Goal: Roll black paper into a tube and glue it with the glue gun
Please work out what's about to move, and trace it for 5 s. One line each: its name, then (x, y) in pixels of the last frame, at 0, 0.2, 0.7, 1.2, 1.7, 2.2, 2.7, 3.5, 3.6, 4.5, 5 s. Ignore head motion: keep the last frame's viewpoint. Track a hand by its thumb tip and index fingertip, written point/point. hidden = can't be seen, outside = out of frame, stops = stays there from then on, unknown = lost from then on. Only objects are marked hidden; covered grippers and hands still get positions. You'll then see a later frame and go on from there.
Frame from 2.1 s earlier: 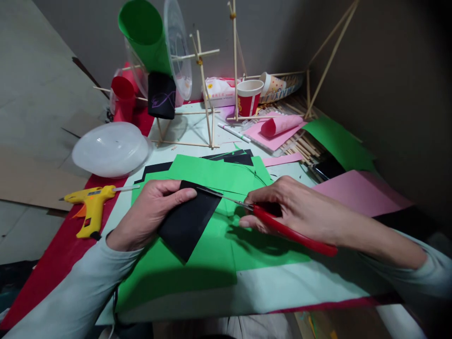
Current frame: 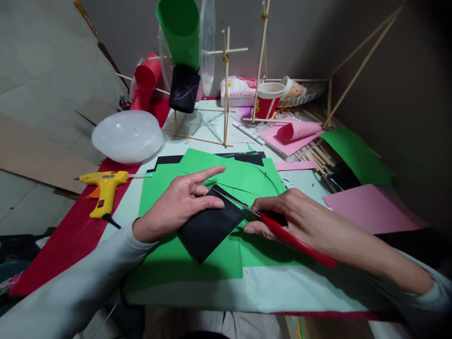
black paper piece: (210, 226) (207, 228) (199, 241) (197, 240) (202, 209) (209, 202) (219, 188) (226, 188) (227, 188) (228, 185) (232, 173)
red-handled scissors: (268, 219) (267, 218) (271, 227) (276, 209) (275, 172) (294, 172) stops
left hand: (230, 201)/(225, 168) (229, 205)/(225, 168) (226, 222)/(231, 181) (223, 222)/(231, 184) (212, 178)/(213, 172) (207, 172)/(198, 170) (202, 176)/(194, 173) (218, 193)/(205, 195) (217, 192)/(206, 194) (221, 187)/(214, 192) (228, 188)/(215, 191)
right hand: (242, 227)/(269, 234) (241, 234)/(269, 233) (248, 238)/(267, 241) (251, 220)/(279, 225) (277, 175)/(277, 168) (231, 186)/(245, 211) (246, 172)/(256, 193) (245, 181)/(236, 173) (245, 180)/(236, 171) (242, 182)/(241, 155) (249, 177)/(252, 184)

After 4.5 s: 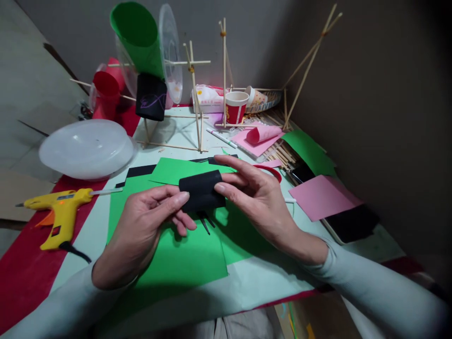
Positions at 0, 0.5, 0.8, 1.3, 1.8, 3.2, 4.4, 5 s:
black paper piece: (202, 191) (205, 179) (214, 179) (225, 192) (222, 192) (211, 194) (207, 200) (209, 196)
left hand: (196, 194)/(190, 199) (202, 194)/(191, 199) (209, 201)/(199, 210) (207, 209)/(206, 188) (214, 210)/(224, 215) (203, 204)/(212, 205) (208, 206)/(215, 209) (208, 208)/(212, 209)
right hand: (214, 187)/(213, 161) (220, 181)/(224, 188) (223, 196)/(223, 199) (240, 208)/(238, 224) (229, 209)/(225, 215) (211, 227)/(211, 153) (206, 185)/(199, 182) (223, 155)/(217, 153)

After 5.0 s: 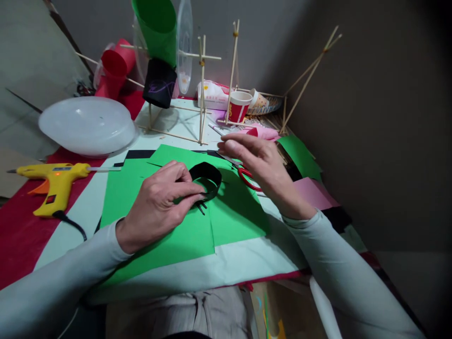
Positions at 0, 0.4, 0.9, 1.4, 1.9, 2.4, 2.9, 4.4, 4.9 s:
black paper piece: (206, 181) (189, 177) (187, 180) (190, 176) (195, 177) (208, 158) (206, 163) (196, 158) (198, 165)
left hand: (203, 191)/(207, 193) (180, 183)/(187, 182) (182, 183)/(185, 186) (188, 184)/(190, 189) (193, 179)/(195, 174) (203, 176)/(198, 179) (198, 172)/(184, 181) (189, 173)/(177, 174) (194, 176)/(183, 175)
right hand: (223, 143)/(217, 143) (229, 141)/(223, 143) (197, 189)/(196, 190) (195, 188)/(195, 193) (200, 181)/(198, 185) (218, 156)/(217, 163) (215, 160)/(213, 150) (212, 164)/(213, 169) (216, 166)/(206, 169)

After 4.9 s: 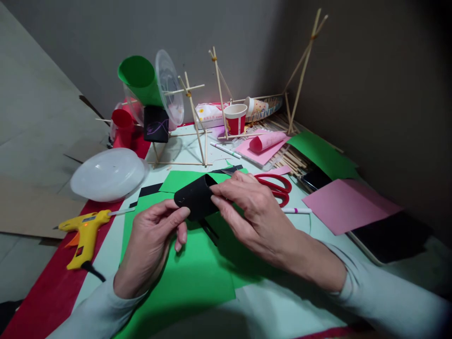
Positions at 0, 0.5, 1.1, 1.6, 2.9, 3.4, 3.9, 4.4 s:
black paper piece: (196, 198) (197, 199) (205, 190) (201, 196) stops
left hand: (194, 210)/(186, 210) (195, 209)/(186, 208) (186, 203)/(186, 198) (190, 212)/(186, 213) (193, 210)/(189, 218) (195, 210)/(190, 219) (198, 210)/(188, 218) (202, 211)/(191, 221)
right hand: (214, 197)/(206, 201) (214, 197)/(204, 197) (217, 183)/(225, 199) (214, 186)/(227, 205) (212, 194)/(207, 208) (213, 196)/(205, 206) (212, 199)/(202, 207) (212, 206)/(202, 206)

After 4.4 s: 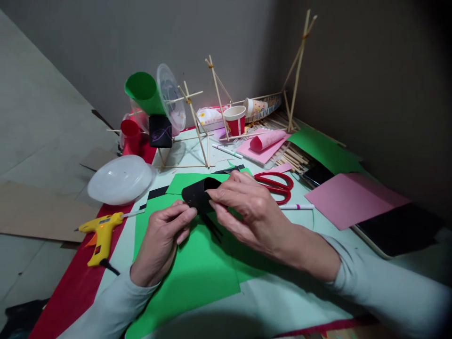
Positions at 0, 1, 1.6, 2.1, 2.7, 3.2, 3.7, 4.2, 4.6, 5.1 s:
black paper piece: (201, 195) (205, 206) (194, 206) (164, 191) (206, 203) (232, 193) (200, 184) (150, 184) (155, 174) (174, 181)
left hand: (204, 209)/(196, 219) (198, 216)/(208, 211) (189, 208)/(197, 210) (150, 189)/(155, 193) (191, 206)/(197, 210) (229, 209)/(239, 207) (183, 181)/(184, 187) (145, 171)/(143, 173) (157, 161)/(156, 161) (172, 178)/(177, 186)
right hand: (213, 204)/(204, 204) (212, 223)/(212, 227) (206, 206)/(202, 191) (210, 194)/(211, 182) (219, 174)/(206, 180) (237, 170)/(225, 176) (239, 164)/(218, 172) (230, 162)/(217, 172) (227, 164)/(216, 175) (225, 167)/(213, 177)

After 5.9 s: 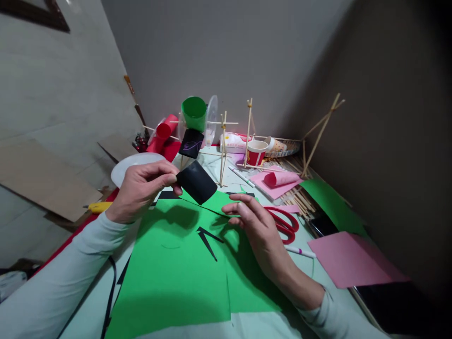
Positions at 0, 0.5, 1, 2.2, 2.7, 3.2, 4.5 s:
black paper piece: (197, 182) (226, 195) (225, 203) (222, 208) (222, 209) (226, 205) (226, 202)
left hand: (181, 175)/(179, 183) (204, 196)/(207, 198) (210, 200)/(210, 201) (212, 210)/(207, 202) (213, 207)/(202, 203) (214, 202)/(211, 203) (199, 188)/(203, 191)
right hand: (239, 201)/(231, 200) (228, 214)/(230, 217) (228, 221)/(239, 233) (235, 227)/(234, 238) (233, 229)/(231, 238) (229, 216)/(242, 229) (234, 214)/(249, 226)

